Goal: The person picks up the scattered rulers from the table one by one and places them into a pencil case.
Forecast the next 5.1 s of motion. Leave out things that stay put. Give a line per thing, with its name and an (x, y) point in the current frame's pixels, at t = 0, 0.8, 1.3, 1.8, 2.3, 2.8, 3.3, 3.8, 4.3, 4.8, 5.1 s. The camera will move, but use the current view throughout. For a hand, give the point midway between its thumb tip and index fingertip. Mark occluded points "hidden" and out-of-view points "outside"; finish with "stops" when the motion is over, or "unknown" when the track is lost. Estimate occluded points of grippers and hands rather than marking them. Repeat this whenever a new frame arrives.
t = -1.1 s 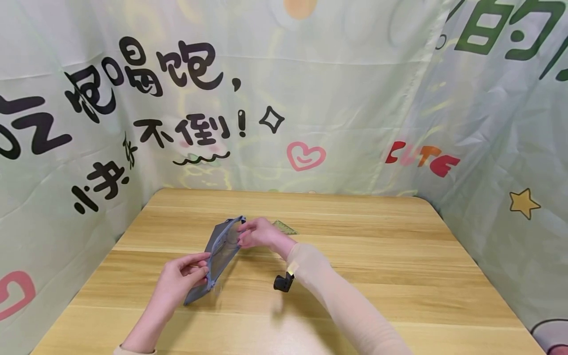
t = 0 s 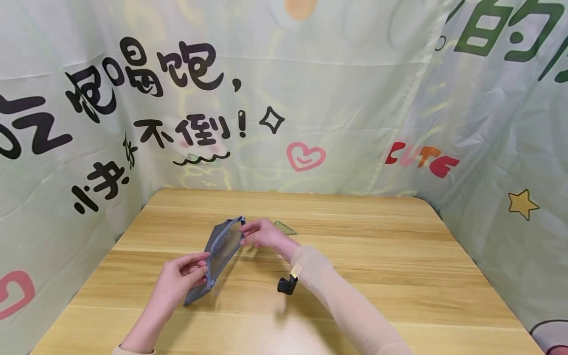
right hand: (244, 238) (249, 237) (253, 234) (258, 233) (262, 233) (269, 233) (275, 234) (285, 238) (293, 242) (299, 246) (301, 247)

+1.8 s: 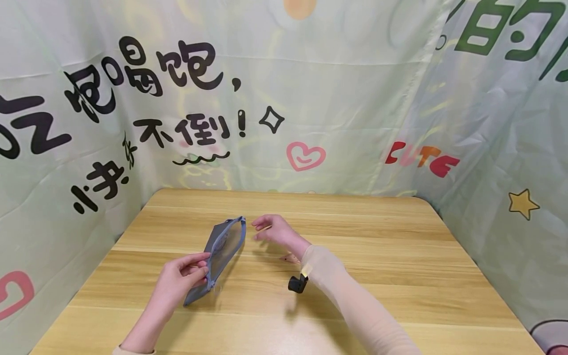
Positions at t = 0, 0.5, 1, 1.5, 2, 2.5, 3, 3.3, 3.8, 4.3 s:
right hand: (257, 233) (262, 233) (268, 233) (275, 234) (285, 238) (293, 242) (299, 246) (301, 247) (303, 250) (304, 254)

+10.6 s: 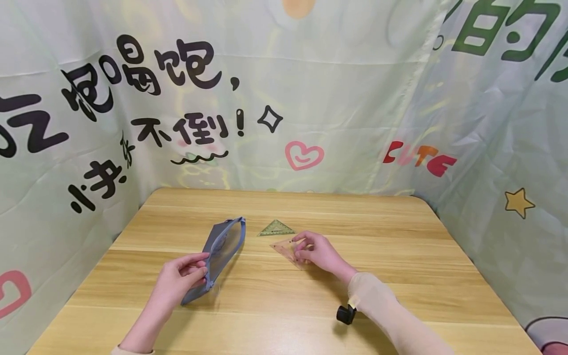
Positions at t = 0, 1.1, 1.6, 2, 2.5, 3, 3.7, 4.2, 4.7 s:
pink triangle ruler: (288, 249) (282, 245) (276, 241) (268, 237) (258, 235) (247, 235) (237, 235) (232, 236) (228, 238)
right hand: (299, 249) (290, 240) (283, 236) (276, 232) (267, 231) (258, 231) (249, 231) (245, 231) (243, 231)

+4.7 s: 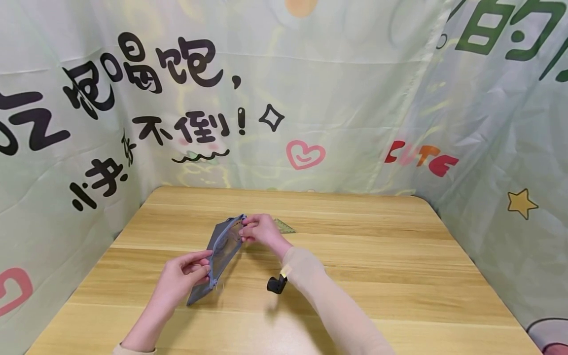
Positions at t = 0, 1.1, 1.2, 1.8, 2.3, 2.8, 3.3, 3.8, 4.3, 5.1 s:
right hand: (244, 230) (247, 228) (248, 227) (255, 225) (261, 222) (267, 221) (274, 219) (280, 221) (279, 223) (281, 226)

